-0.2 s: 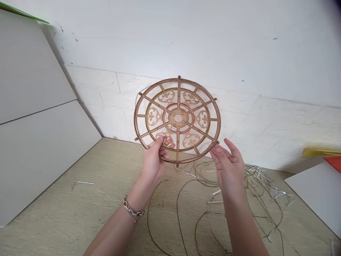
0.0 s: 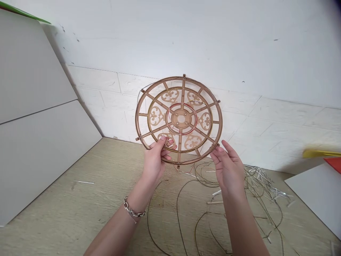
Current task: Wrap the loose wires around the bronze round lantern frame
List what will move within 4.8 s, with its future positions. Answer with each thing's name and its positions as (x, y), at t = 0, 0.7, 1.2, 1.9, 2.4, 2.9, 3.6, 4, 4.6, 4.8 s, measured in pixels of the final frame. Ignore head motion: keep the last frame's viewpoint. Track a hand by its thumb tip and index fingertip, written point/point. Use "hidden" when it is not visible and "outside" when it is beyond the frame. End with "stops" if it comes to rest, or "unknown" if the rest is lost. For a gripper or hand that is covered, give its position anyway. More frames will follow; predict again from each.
bronze round lantern frame: (181, 119) (182, 119) (183, 121) (186, 121) (187, 122) (187, 124) (186, 123) stops
long thin dark wire: (215, 153) (225, 149) (223, 148) (218, 152) stops
right hand: (219, 147)/(223, 141) (220, 150)/(229, 142) (217, 152)/(224, 148) (217, 149)/(222, 151) (220, 150)/(219, 147) (220, 154)/(218, 153) (220, 151)/(220, 150) (220, 151)/(222, 147) (217, 152)/(221, 147) (217, 151)/(221, 148)

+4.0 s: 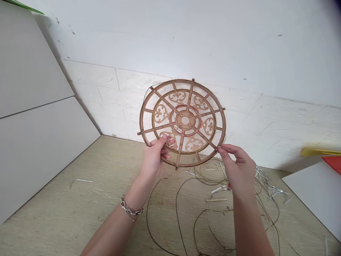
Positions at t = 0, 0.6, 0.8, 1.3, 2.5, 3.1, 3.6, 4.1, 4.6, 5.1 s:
long thin dark wire: (219, 150) (218, 150) (217, 150) (218, 151) (216, 153) (219, 151) (179, 168) (179, 167) stops
right hand: (220, 149)/(222, 145) (217, 150)/(222, 145) (217, 150)/(221, 146) (217, 150)/(224, 145) (214, 149)/(217, 150) (222, 150)/(218, 149) (181, 170)/(179, 168) (181, 167)/(179, 168) (180, 166)/(179, 167) (183, 167)/(180, 166)

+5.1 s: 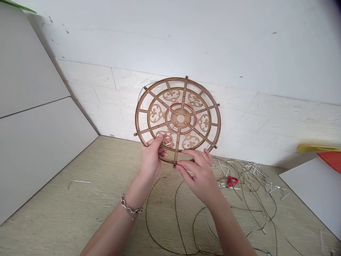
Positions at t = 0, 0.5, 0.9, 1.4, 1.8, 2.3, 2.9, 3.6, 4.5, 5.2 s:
bronze round lantern frame: (180, 118) (181, 117) (181, 117) (173, 112) (176, 114) (180, 117) (183, 118) (183, 118) (183, 119) (189, 107)
long thin dark wire: (177, 164) (179, 163) (179, 163) (179, 161) (202, 159) (217, 152) (218, 151) (218, 151) (214, 155) (208, 170)
left hand: (163, 135)/(166, 136) (166, 135)/(167, 137) (165, 136)/(167, 137) (159, 134)/(161, 135) (160, 134)/(162, 135) (162, 135)/(165, 135) (164, 135)/(166, 137) (164, 135)/(166, 137) (164, 135)/(165, 137) (147, 135)/(165, 132)
right hand: (181, 165)/(178, 165) (181, 162)/(180, 166) (181, 162)/(179, 166) (183, 162)/(176, 162) (203, 154)/(201, 148) (224, 145)/(216, 149) (220, 146)/(218, 148) (219, 147)/(218, 150) (214, 148)/(210, 143) (218, 148)/(216, 144)

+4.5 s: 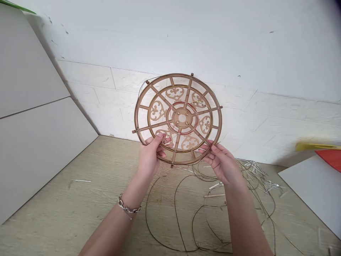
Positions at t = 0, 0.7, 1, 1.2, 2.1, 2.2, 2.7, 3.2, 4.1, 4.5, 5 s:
bronze round lantern frame: (182, 118) (187, 106) (186, 102) (176, 106) (175, 115) stops
long thin dark wire: (212, 153) (207, 168) (207, 168) (207, 168) (191, 161) (193, 168) (173, 161) (173, 162) (170, 160) stops
left hand: (163, 133)/(164, 136) (146, 134)/(164, 131) (143, 145)/(171, 133) (161, 147)/(172, 135) (166, 140)/(167, 137) (167, 140)/(167, 137) (167, 140)/(168, 144) (168, 142)/(169, 141) (166, 141)/(168, 146) (167, 143)/(171, 145) (168, 142)/(171, 144)
right hand: (212, 147)/(208, 142) (216, 146)/(214, 142) (207, 151)/(207, 146) (200, 154)/(200, 149) (190, 158)/(184, 172) (191, 169)/(196, 184) (176, 166)/(171, 164) (175, 165)/(173, 165) (174, 167)/(169, 162) (171, 170)/(165, 163) (172, 169)/(165, 162)

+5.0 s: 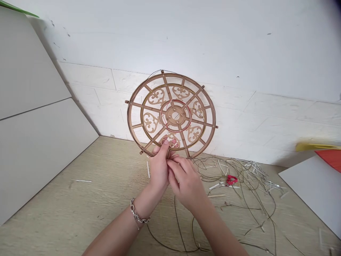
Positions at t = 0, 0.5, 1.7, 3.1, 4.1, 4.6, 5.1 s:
long thin dark wire: (169, 161) (171, 160) (187, 161) (185, 161) (182, 160) (185, 160) (147, 152)
left hand: (168, 143)/(171, 145) (169, 141)/(168, 139) (170, 139)/(169, 136) (170, 139)/(169, 136) (165, 137)/(164, 134) (165, 137)/(164, 135) (171, 147)/(172, 144)
right hand: (171, 169)/(165, 162) (175, 168)/(170, 161) (190, 161)/(188, 161) (188, 162)/(183, 165) (186, 162)/(180, 161) (189, 164)/(184, 162) (154, 156)/(150, 152)

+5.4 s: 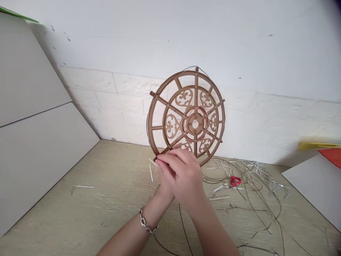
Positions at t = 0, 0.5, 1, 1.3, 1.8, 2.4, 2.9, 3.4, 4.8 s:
bronze round lantern frame: (192, 122) (194, 122) (195, 121) (190, 119) (187, 120) (185, 120) (181, 117) (179, 112) (139, 98)
long thin dark wire: (157, 159) (159, 162) (161, 164) (157, 161) (154, 159) (153, 160) (149, 157) (187, 161) (188, 158)
left hand: (168, 152)/(169, 143) (175, 161)/(173, 149) (181, 162)/(176, 149) (178, 165)/(176, 152) (185, 171)/(181, 156) (182, 165)/(182, 146) (179, 161)/(172, 143) (168, 142)/(167, 137) (134, 128)/(132, 126)
right hand: (161, 157)/(158, 159) (165, 163)/(160, 164) (165, 164)/(162, 165) (163, 167)/(156, 160) (161, 168)/(153, 159) (159, 169)/(149, 159) (154, 171)/(144, 160) (189, 164)/(183, 167) (189, 161)/(188, 164)

